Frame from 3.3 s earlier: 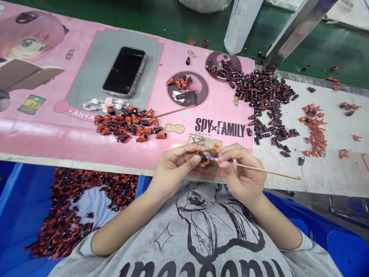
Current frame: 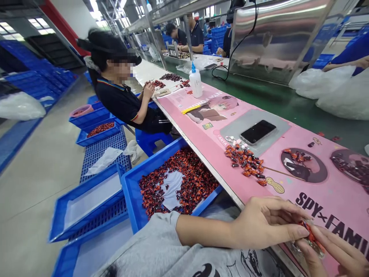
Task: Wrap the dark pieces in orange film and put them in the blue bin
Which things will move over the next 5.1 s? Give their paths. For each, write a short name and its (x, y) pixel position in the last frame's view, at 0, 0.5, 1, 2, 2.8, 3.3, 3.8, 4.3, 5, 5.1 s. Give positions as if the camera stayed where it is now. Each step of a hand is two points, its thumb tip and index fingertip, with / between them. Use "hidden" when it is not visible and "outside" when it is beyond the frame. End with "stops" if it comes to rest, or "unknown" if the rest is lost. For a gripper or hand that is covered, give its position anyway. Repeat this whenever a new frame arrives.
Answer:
wooden applicator stick with purple tip: hidden hidden (307, 237) (327, 258) hidden outside outside outside outside outside
dark plastic piece: (306, 230) (292, 219) (280, 209) (295, 232) hidden hidden hidden hidden hidden hidden
orange translucent piece: hidden (289, 224) (283, 210) (302, 236) hidden hidden hidden hidden hidden hidden
dark plastic piece: hidden hidden hidden hidden hidden hidden (313, 232) (317, 242) (319, 248) (321, 251)
left hand: (323, 241)/(317, 222) (294, 216)/(285, 223) (292, 210)/(280, 208) (294, 230)/(303, 233) (322, 169)/(333, 169) (335, 171)/(346, 177) (322, 234)/(313, 220) (328, 246)/(318, 232) (331, 254)/(319, 237) (334, 258)/(321, 239)

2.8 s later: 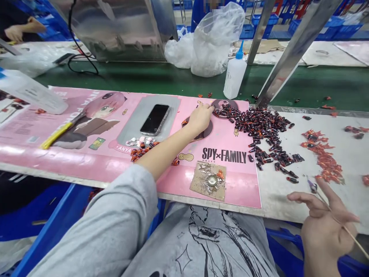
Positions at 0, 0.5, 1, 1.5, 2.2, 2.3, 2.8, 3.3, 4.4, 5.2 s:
wooden applicator stick with purple tip: (337, 219) (249, 190) (238, 184) (237, 194) (235, 184) (236, 180) (232, 181) (354, 210) (261, 203) (265, 173)
dark plastic piece: hidden hidden (193, 174) (194, 180) (193, 184) (194, 186) (193, 187) (196, 188) (230, 193) (212, 176)
orange translucent piece: hidden hidden hidden hidden hidden hidden hidden hidden (241, 186) (225, 167)
left hand: (206, 116)/(212, 112) (208, 114)/(216, 115) (194, 172)/(193, 164) (196, 179)/(196, 171) (196, 184)/(195, 175) (197, 185)/(196, 175) (197, 187)/(196, 177) (197, 187)/(195, 180) (233, 190)/(226, 183) (217, 175)/(212, 168)
right hand: (340, 202)/(314, 178) (236, 182)/(231, 181) (222, 178)/(216, 181) (219, 188)/(209, 186) (221, 179)/(213, 182) (222, 176)/(214, 180) (220, 175)/(213, 179) (360, 190)/(316, 185) (237, 190)/(237, 179) (244, 165)/(241, 162)

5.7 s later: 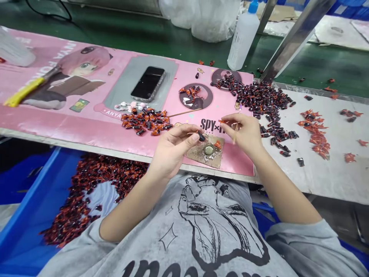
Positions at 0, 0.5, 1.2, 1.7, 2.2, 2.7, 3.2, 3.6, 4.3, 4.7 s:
wooden applicator stick with purple tip: (236, 129) (244, 164) (255, 183) (276, 161) (305, 177) outside outside (327, 218) (291, 151) (300, 149)
dark plastic piece: (202, 137) (209, 149) (220, 173) hidden hidden hidden hidden hidden hidden hidden
orange translucent piece: (221, 122) (212, 152) (226, 175) hidden hidden hidden hidden hidden hidden hidden
orange translucent piece: hidden hidden hidden hidden hidden hidden hidden (185, 174) (242, 117) (242, 117)
left hand: (207, 135)/(199, 130) (219, 150)/(213, 143) (223, 167)/(227, 168) (206, 107)/(203, 109) (196, 142)/(195, 146) (213, 171)/(213, 162) (212, 172)/(211, 160) (185, 179)/(190, 181) (246, 99)/(249, 101) (244, 93)/(250, 97)
right hand: (220, 125)/(219, 122) (216, 151)/(212, 150) (223, 172)/(217, 172) (246, 151)/(248, 138) (280, 162)/(277, 156) (297, 251)/(290, 230) (314, 269)/(315, 252) (311, 191)/(282, 175) (279, 139)/(267, 139) (284, 137)/(275, 125)

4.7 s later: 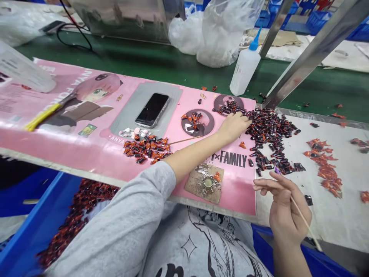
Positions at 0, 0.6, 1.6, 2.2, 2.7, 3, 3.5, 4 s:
wooden applicator stick with purple tip: (298, 209) (235, 188) (254, 198) (254, 213) (252, 206) (250, 210) (255, 210) outside
dark plastic piece: hidden (186, 163) (204, 191) (202, 193) (201, 202) (202, 203) (203, 203) (205, 195)
left hand: (242, 124)/(249, 126) (195, 167)/(191, 158) (207, 192)/(204, 183) (206, 193)/(204, 184) (207, 201)/(206, 191) (208, 203)/(205, 193) (209, 204)/(207, 193) (207, 195)/(204, 186)
right hand: (281, 189)/(272, 173) (215, 183)/(211, 186) (220, 188)/(216, 191) (214, 199)/(210, 200) (221, 196)/(214, 196) (216, 196)/(211, 201) (228, 197)/(220, 199) outside/(342, 201)

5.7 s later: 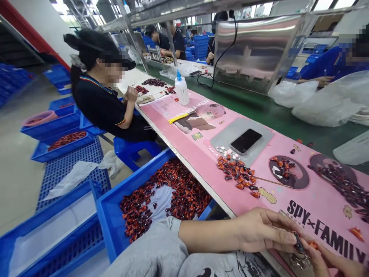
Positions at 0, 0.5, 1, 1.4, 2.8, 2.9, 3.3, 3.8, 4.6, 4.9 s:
wooden applicator stick with purple tip: hidden hidden hidden (346, 253) outside outside outside outside outside outside
dark plastic piece: (298, 243) (288, 244) (291, 231) (306, 216) (290, 177) (279, 170) hidden hidden hidden hidden
orange translucent piece: hidden hidden hidden (313, 219) (293, 176) (281, 171) hidden hidden hidden hidden
dark plastic piece: hidden hidden hidden hidden hidden hidden hidden hidden (292, 247) (293, 233)
left hand: (296, 245)/(303, 237) (283, 246)/(296, 246) (302, 238)/(292, 223) (315, 226)/(309, 211) (287, 179)/(289, 179) (276, 172)/(279, 170) (305, 178)/(312, 177) (303, 183)/(312, 187) (300, 259)/(304, 251) (300, 238)/(299, 230)

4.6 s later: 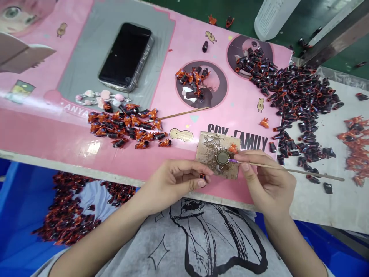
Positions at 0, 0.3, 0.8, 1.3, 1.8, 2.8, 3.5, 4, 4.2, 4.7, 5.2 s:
wooden applicator stick with purple tip: (286, 170) (271, 165) (271, 163) (300, 165) (299, 172) (298, 168) (361, 206) outside hidden hidden hidden
dark plastic piece: (202, 178) (198, 164) (203, 158) (215, 159) (217, 162) (218, 166) (209, 177) (204, 174) (232, 190) hidden hidden
left hand: (210, 185)/(214, 175) (207, 165)/(207, 155) (210, 158)/(210, 147) (220, 157)/(216, 147) (220, 161)/(221, 148) (221, 167)/(222, 150) (215, 172)/(208, 158) (209, 173)/(199, 149) unknown
right hand: (240, 162)/(234, 160) (234, 159)/(227, 159) (237, 159)/(229, 161) (251, 156)/(244, 156) (240, 164)/(233, 162) (240, 159)/(236, 155) (333, 187)/(326, 169) (368, 139)/(361, 142) (365, 122)/(368, 128) unknown

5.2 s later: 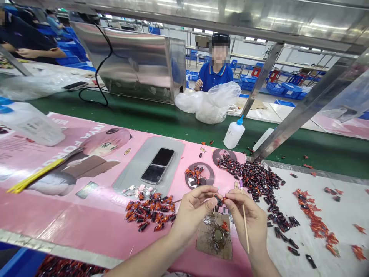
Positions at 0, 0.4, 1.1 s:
wooden applicator stick with purple tip: (244, 216) (243, 221) (256, 234)
dark plastic piece: (219, 202) (222, 201) (224, 208)
left hand: (222, 199)/(218, 192) (226, 197)/(220, 189) (232, 208)/(226, 200)
right hand: (226, 195)/(223, 198) (227, 199)/(222, 197) (228, 209)/(227, 203)

